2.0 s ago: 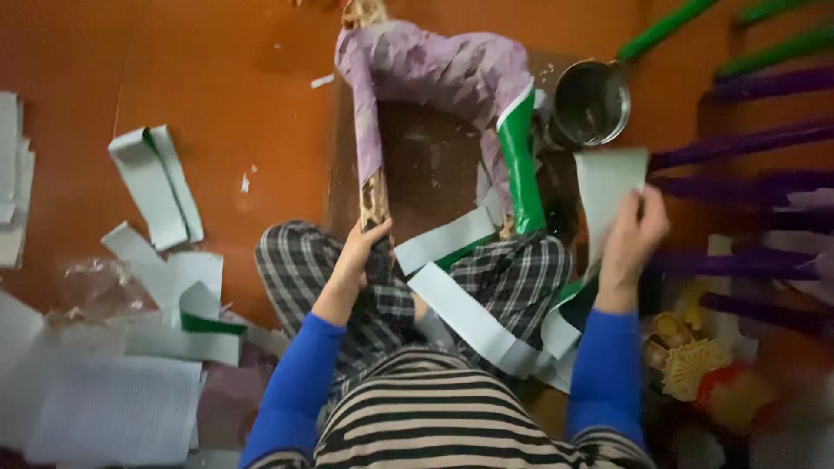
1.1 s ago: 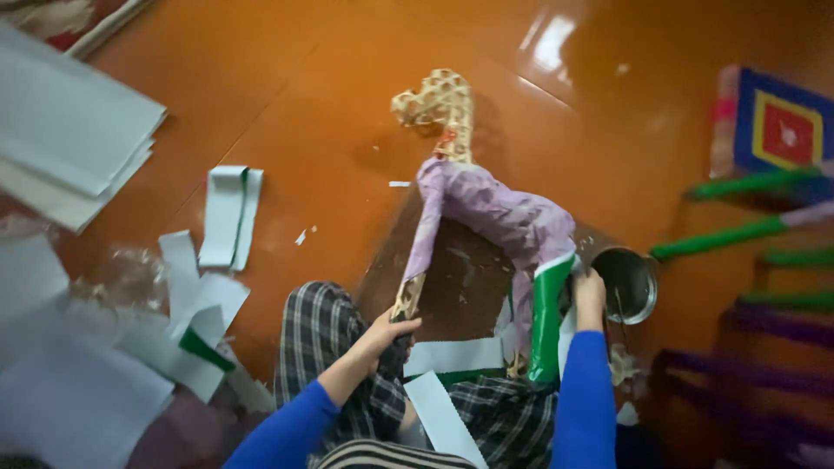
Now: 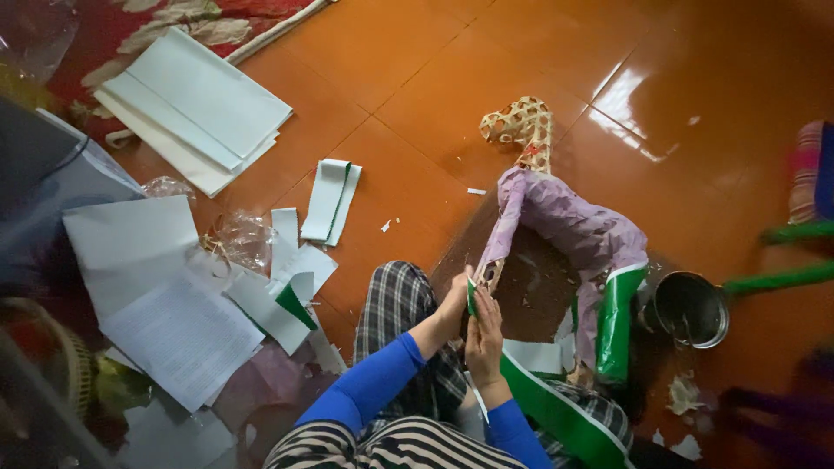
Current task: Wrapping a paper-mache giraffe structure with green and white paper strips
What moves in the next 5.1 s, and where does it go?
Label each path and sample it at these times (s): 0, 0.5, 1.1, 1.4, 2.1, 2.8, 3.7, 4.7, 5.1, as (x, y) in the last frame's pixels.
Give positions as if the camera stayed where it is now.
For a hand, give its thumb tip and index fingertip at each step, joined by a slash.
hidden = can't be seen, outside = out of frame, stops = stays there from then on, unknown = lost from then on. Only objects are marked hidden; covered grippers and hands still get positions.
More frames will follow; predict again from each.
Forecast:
paper-mache giraffe figure: (568, 219) (579, 217) (579, 217) (579, 217) (579, 217) (588, 210) (576, 212) (587, 218) (592, 216)
green and white paper strip: (541, 401) (544, 395) (533, 371) (546, 342) (557, 337) (551, 361) (516, 307) (511, 308) (528, 289)
left hand: (478, 268)/(483, 272) (449, 289)/(471, 303) (458, 303)/(454, 301) (452, 297)/(451, 303) (467, 299)/(471, 289) (490, 316)/(477, 294) (465, 282)/(437, 248) (494, 309)/(474, 279) (491, 312)/(475, 287)
right hand: (473, 314)/(474, 291) (468, 314)/(464, 289) (491, 345)/(460, 355) (506, 329)/(508, 340) (509, 323)/(508, 319) (491, 303)/(504, 290) (468, 284)/(465, 291) (491, 302)/(487, 320) (470, 283)/(474, 284)

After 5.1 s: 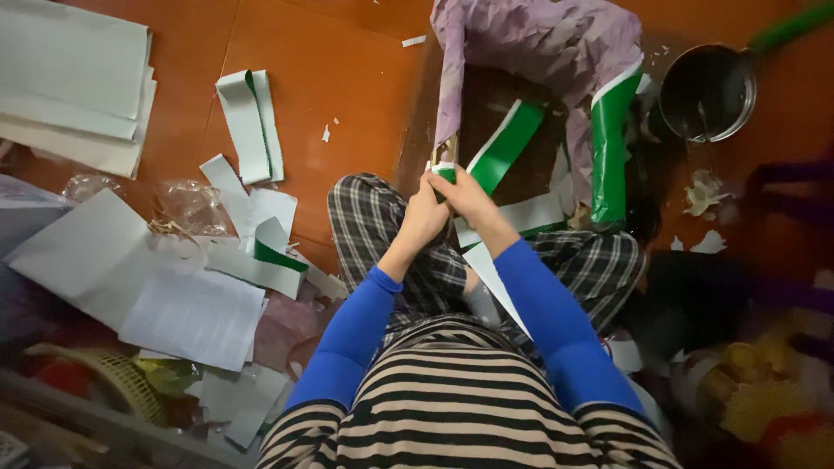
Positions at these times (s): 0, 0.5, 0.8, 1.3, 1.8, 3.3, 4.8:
paper-mache giraffe figure: (537, 36) (537, 34) (532, 37) (527, 35) (504, 29) (525, 6) (522, 5)
green and white paper strip: (493, 156) (466, 161) (460, 162) (431, 153) (514, 130) (446, 75) (429, 160)
left hand: (458, 199)/(434, 174) (434, 171)/(379, 137) (417, 179)/(411, 180) (417, 183)/(398, 162) (505, 155)/(512, 85) (472, 106)/(478, 38) (470, 92)/(474, 21)
right hand: (424, 176)/(431, 172) (426, 175)/(435, 168) (425, 179)/(435, 174) (424, 174)/(434, 163) (449, 168)/(463, 159) (429, 142)/(451, 121) (435, 104)/(456, 102)

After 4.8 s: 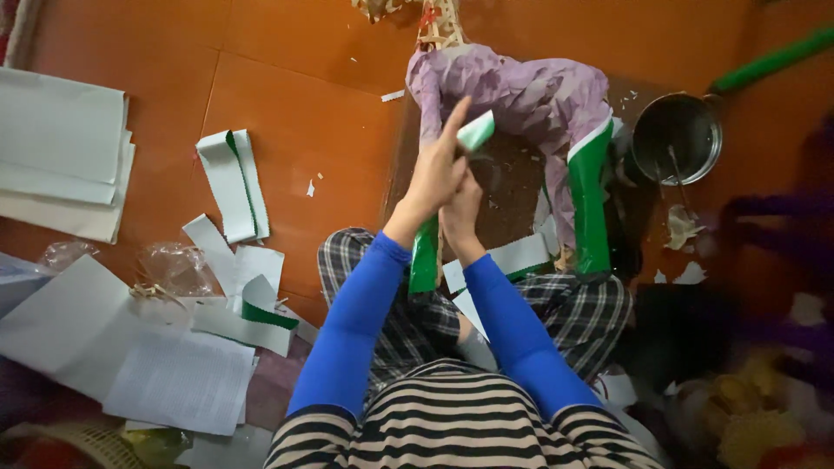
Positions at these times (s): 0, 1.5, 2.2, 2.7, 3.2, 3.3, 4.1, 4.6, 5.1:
paper-mache giraffe figure: (511, 91) (511, 95) (487, 99) (494, 99) (502, 92) (502, 91) (494, 95) (498, 90) (509, 111)
green and white paper strip: (427, 228) (431, 228) (409, 234) (416, 226) (422, 223) (424, 222) (417, 247) (419, 218) (433, 227)
thin glue brush: (678, 172) (678, 172) (678, 172) (621, 181) (436, 182) (429, 188) (663, 165) (671, 182) (671, 182)
left hand: (464, 161)/(465, 103) (425, 149)/(421, 136) (404, 155)/(402, 162) (401, 140)/(403, 128) (400, 136)/(410, 130) (384, 138)/(405, 131) (427, 173)/(416, 131) (424, 135)/(416, 135) (457, 169)/(444, 149)
right hand: (430, 174)/(451, 171) (428, 133)/(437, 125) (629, 225)/(632, 204) (628, 194)/(622, 183) (461, 204)/(451, 190) (461, 218)/(449, 203) (668, 204)/(665, 188) (498, 225)/(497, 214) (413, 267)/(422, 253)

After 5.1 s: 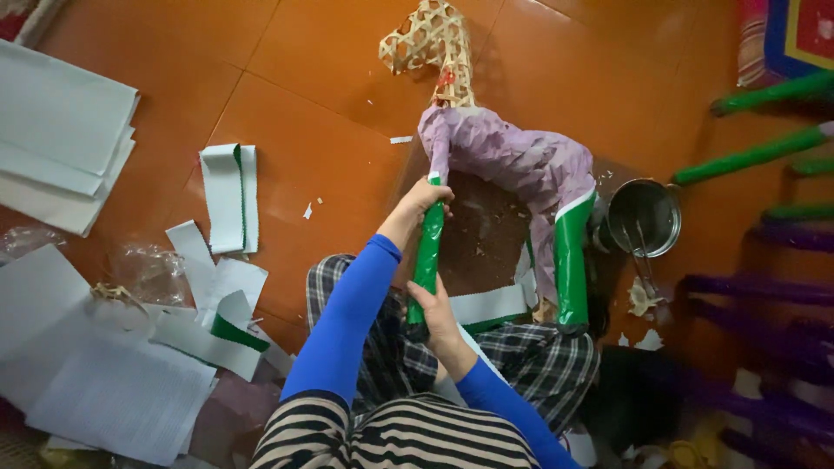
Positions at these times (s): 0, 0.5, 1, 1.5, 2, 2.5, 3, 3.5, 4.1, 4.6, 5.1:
paper-mache giraffe figure: (508, 154) (505, 125) (433, 73) (405, 122) stops
green and white paper strip: (429, 248) (468, 193) (446, 231) stops
black paper sheet: hidden hidden hidden hidden hidden (559, 322) (460, 311) (444, 309) (451, 332) (464, 342) (458, 347)
black paper sheet: hidden hidden hidden hidden hidden hidden hidden hidden hidden (482, 374) (611, 382)
left hand: (456, 198)/(445, 179) (411, 225)/(415, 238) (463, 254)/(447, 213) (407, 201)/(390, 192) (399, 266)/(397, 265) (478, 362)/(475, 363) (439, 295)/(440, 294) (422, 294)/(419, 295) (435, 318)/(430, 314) (451, 324)/(444, 321) (446, 321)/(443, 312)
right hand: (407, 281)/(416, 269) (473, 238)/(454, 234) (550, 314)/(553, 303) (639, 403)/(640, 403) (649, 423)/(673, 432) (554, 330)/(557, 334) (495, 326)/(491, 326) (501, 322)/(522, 301) (501, 441)/(520, 445) (502, 350)/(504, 359) (633, 412)/(650, 419)

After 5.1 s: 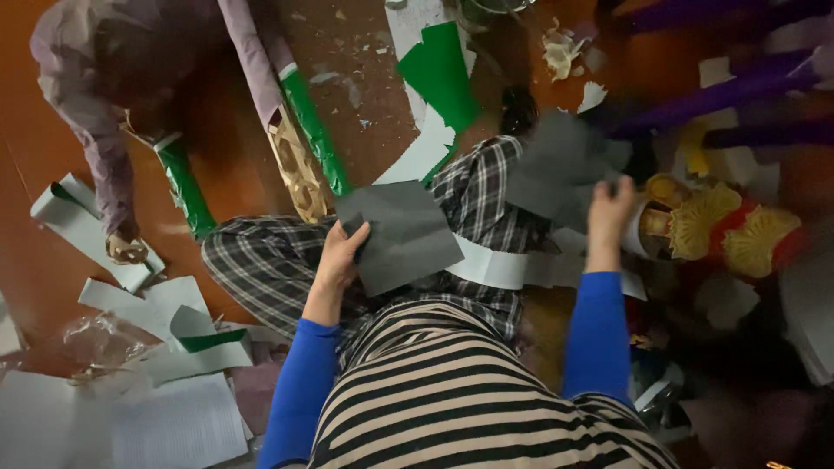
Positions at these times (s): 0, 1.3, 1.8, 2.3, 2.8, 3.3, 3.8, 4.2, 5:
paper-mache giraffe figure: (143, 29) (143, 29) (143, 29) (143, 29) (170, 73) (168, 72) (168, 69) (167, 71) (171, 78)
black paper sheet: (399, 234) (335, 202) (312, 205) (306, 192) (328, 201) (350, 196) (338, 198) (327, 201) (327, 202)
black paper sheet: (567, 169) (610, 175) stops
left hand: (370, 219)/(366, 212) (300, 207)/(322, 204) (331, 220)/(310, 199) (312, 182)/(303, 179) (317, 161)/(281, 144) (342, 164)/(298, 136) (340, 162)/(300, 141) (333, 165)/(301, 144) (330, 162)/(320, 161)
right hand: (600, 184)/(621, 179) (381, 201)/(366, 137) (314, 188)/(322, 180) (300, 167)/(314, 168) (308, 168)/(314, 166) (397, 210)/(390, 193) (331, 184)/(345, 180) (325, 185)/(331, 168) (314, 172)/(319, 163)

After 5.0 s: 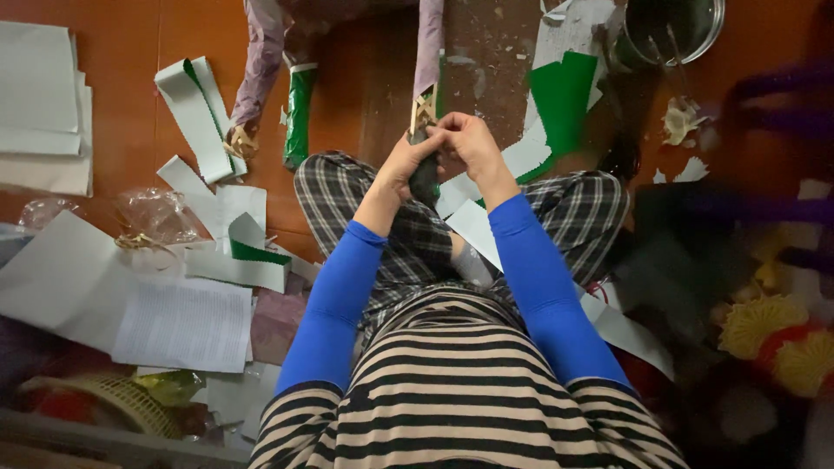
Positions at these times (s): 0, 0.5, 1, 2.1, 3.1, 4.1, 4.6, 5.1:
paper-mache giraffe figure: (341, 7) outside outside outside outside outside stops
green and white paper strip: (482, 237) (499, 267) (502, 261) (653, 99) (617, 21) (481, 144) (495, 141) (508, 136)
left hand: (447, 134)/(434, 131) (439, 122)/(436, 131) (440, 120)/(434, 128) (442, 131)/(436, 130) (454, 127)/(451, 132) (405, 138)/(405, 146) (401, 144)/(402, 153) (423, 145)/(417, 126)
right hand: (427, 137)/(435, 131) (498, 241)/(492, 209) (490, 230)/(490, 228) (671, 19)/(669, 27) (604, 32)/(599, 5) (456, 171)/(445, 162) (457, 157)/(459, 155) (445, 150)/(447, 146)

